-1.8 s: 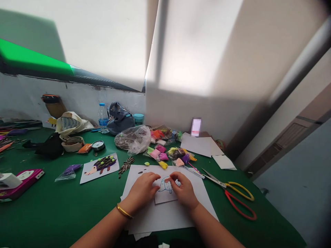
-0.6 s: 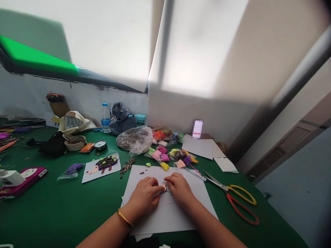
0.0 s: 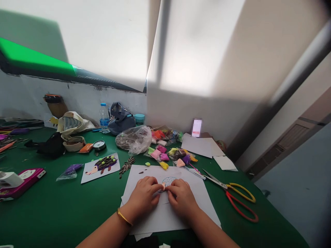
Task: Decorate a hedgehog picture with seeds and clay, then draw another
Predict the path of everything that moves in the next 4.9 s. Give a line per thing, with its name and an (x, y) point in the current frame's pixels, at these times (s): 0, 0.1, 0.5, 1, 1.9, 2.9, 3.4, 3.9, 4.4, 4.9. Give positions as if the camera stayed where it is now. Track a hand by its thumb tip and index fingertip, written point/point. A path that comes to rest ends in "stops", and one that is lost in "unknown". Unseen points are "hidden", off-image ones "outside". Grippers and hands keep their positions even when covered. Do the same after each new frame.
left hand: (157, 195)/(164, 189) (157, 195)/(165, 188) (157, 195)/(165, 188) (157, 195)/(166, 189) (158, 196)/(166, 190) (157, 195)/(165, 189) (158, 195)/(165, 189) (155, 191)/(159, 190) (155, 188)/(159, 188) (157, 190)/(163, 189)
right hand: (170, 192)/(163, 190) (170, 191)/(164, 189) (172, 190)/(164, 185) (172, 189)/(164, 182) (173, 189)/(163, 182) (171, 189)/(162, 183) (170, 188)/(161, 183) (172, 189)/(162, 182) (172, 190)/(162, 186) (173, 189)/(163, 185)

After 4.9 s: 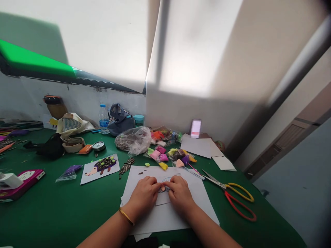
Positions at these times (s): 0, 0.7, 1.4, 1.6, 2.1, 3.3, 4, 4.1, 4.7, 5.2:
left hand: (156, 190)/(163, 189) (156, 190)/(161, 189) (160, 199)/(162, 182) (159, 199)/(162, 182) (159, 199)/(162, 181) (159, 199)/(162, 182) (159, 198)/(163, 182) (159, 198)/(163, 182) (160, 199)/(162, 189) (160, 199)/(162, 188)
right hand: (172, 189)/(162, 185) (172, 190)/(162, 188) (172, 194)/(162, 191) (172, 195)/(161, 190) (171, 195)/(161, 190) (171, 195)/(161, 191) (170, 196)/(160, 192) (170, 196)/(160, 192) (172, 192)/(162, 186) (172, 191)/(162, 185)

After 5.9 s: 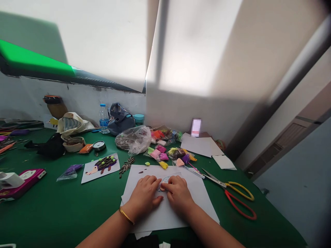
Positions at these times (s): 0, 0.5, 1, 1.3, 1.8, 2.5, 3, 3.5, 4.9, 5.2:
right hand: (171, 191)/(162, 187) (172, 190)/(163, 187) (171, 190)/(162, 189) (171, 190)/(162, 189) (174, 190)/(167, 193) (175, 190)/(166, 192) (173, 191)/(164, 191) (170, 196)/(160, 192) stops

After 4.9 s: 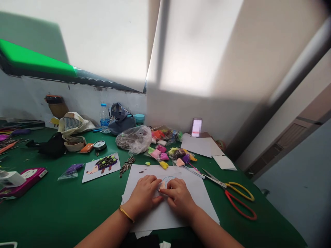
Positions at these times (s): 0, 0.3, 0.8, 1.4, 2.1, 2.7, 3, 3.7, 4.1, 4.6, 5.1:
left hand: (160, 198)/(162, 183) (160, 198)/(162, 183) (160, 197)/(161, 185) (159, 190)/(160, 189) (161, 190)/(163, 188) (162, 193)/(164, 184) (162, 195)/(163, 185) stops
right hand: (169, 196)/(159, 193) (171, 195)/(160, 191) (170, 195)/(160, 191) (170, 195)/(161, 192) (174, 188)/(164, 181) stops

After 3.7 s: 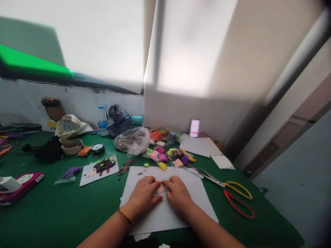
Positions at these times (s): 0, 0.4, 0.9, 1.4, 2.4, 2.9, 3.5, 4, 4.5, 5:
left hand: (160, 198)/(161, 187) (159, 199)/(161, 187) (159, 198)/(160, 184) (159, 198)/(160, 184) (160, 191)/(160, 185) (161, 190)/(161, 183) (162, 186)/(161, 177) (155, 183)/(159, 177) (159, 191)/(161, 192) (157, 195)/(162, 191)
right hand: (171, 192)/(161, 183) (170, 192)/(160, 182) (170, 192)/(160, 183) (170, 191)/(161, 183) (172, 192)/(161, 186) (172, 191)/(162, 183) (173, 190)/(163, 185) (171, 194)/(161, 190) (171, 195)/(161, 190) (170, 194)/(160, 186)

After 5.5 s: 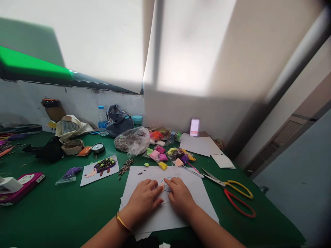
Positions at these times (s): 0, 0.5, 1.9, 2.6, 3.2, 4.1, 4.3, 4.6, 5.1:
left hand: (160, 200)/(165, 189) (159, 194)/(160, 187) (157, 191)/(160, 191) (156, 190)/(159, 190) (154, 189)/(158, 189) (157, 192)/(161, 192) (157, 193)/(160, 193) (154, 194)/(160, 191) (157, 191)/(158, 192)
right hand: (172, 192)/(163, 180) (170, 193)/(160, 184) (170, 194)/(160, 190) (169, 196)/(158, 191) (166, 197)/(156, 192) (170, 195)/(161, 182) (171, 195)/(161, 182) (169, 195)/(158, 188) (170, 196)/(159, 188)

